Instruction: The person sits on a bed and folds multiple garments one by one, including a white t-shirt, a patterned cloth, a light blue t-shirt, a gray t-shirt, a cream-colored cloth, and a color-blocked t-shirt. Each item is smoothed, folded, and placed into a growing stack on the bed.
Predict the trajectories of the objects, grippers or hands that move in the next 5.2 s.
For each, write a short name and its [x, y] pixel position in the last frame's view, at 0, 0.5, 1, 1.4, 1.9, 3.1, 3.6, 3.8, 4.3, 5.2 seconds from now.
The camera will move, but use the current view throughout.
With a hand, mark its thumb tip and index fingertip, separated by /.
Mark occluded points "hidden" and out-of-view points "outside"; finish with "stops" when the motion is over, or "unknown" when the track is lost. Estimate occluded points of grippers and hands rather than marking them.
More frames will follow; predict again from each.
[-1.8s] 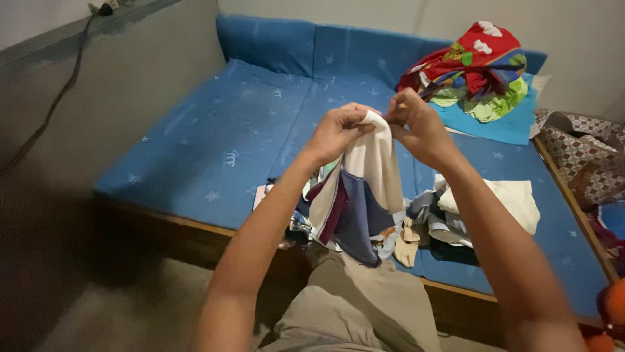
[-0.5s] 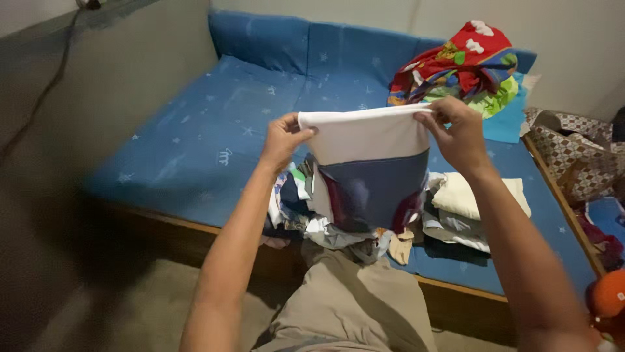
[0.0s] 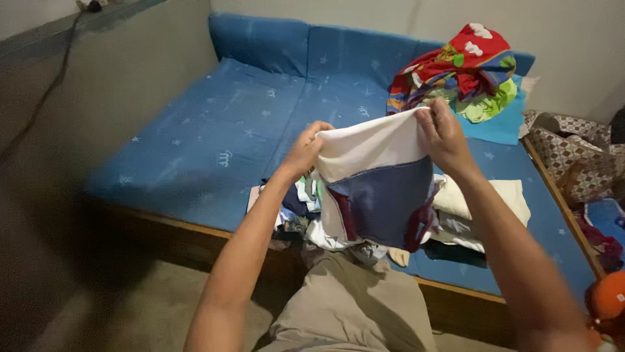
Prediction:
blue, white and maroon t-shirt: [376, 179] [363, 191] [360, 196] [372, 196] [379, 195] [372, 178] [371, 182] [373, 183] [375, 186] [430, 177]
left hand: [325, 144]/[333, 130] [361, 139]/[363, 141] [361, 130]/[355, 131] [329, 137]/[338, 138] [325, 197]/[343, 193] [342, 178]/[328, 130] [335, 169]/[322, 156] [334, 167]/[330, 160] [333, 173]/[328, 164] [342, 294]/[345, 284]
right hand: [418, 110]/[424, 115] [419, 125]/[416, 124] [388, 203]/[378, 181] [409, 180]/[399, 166] [416, 161]/[408, 150] [408, 178]/[415, 142] [416, 164]/[420, 154] [414, 157]/[417, 150] [407, 171]/[406, 164] [450, 157]/[457, 153]

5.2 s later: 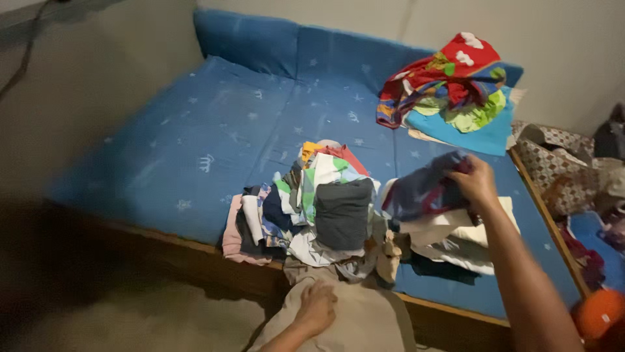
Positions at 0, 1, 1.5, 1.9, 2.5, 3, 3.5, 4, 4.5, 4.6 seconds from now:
blue, white and maroon t-shirt: [428, 196] [458, 201] [452, 203] [452, 203] [465, 213] stops
dark gray shorts: [343, 213] [343, 213] [343, 213] [343, 213] [343, 213] [341, 214] [344, 209] [336, 193] [350, 210] [347, 214]
left hand: [331, 312]/[335, 300] [330, 313]/[332, 305] [333, 309]/[335, 301] [334, 308]/[336, 300] [334, 307]/[337, 299] [337, 309]/[332, 301] [334, 305]/[337, 292] [327, 231]/[322, 234] [303, 187]/[300, 206] [302, 181]/[308, 195]
right hand: [446, 173]/[454, 168] [491, 205]/[518, 204] [453, 208]/[469, 196] [457, 207]/[474, 192] [427, 187]/[438, 173] [340, 207]/[344, 179] [347, 193]/[355, 186] [364, 153]/[364, 156] [381, 155]/[385, 153] [379, 160]/[383, 154]

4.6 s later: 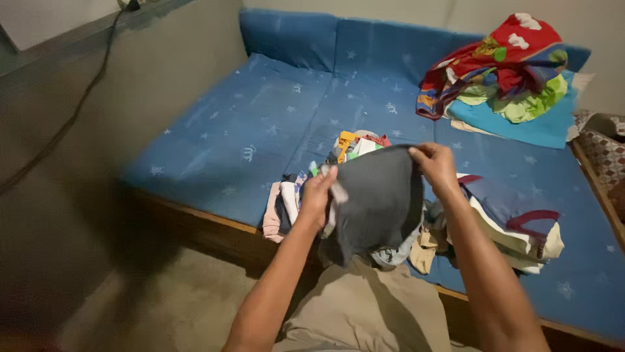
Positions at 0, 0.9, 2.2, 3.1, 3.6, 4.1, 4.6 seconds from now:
dark gray shorts: [376, 202] [371, 211] [360, 178] [387, 162] [379, 143] [375, 151] [377, 134]
left hand: [333, 170]/[338, 183] [326, 180]/[360, 185] [390, 146]/[384, 97] [327, 87]/[325, 68] [321, 67]/[318, 51] [309, 57]/[316, 37] [324, 75]/[331, 37]
right hand: [410, 150]/[415, 144] [398, 156]/[390, 141] [382, 122]/[375, 118] [469, 88]/[474, 55] [482, 85]/[450, 71] [480, 80]/[457, 72] [480, 92]/[459, 64]

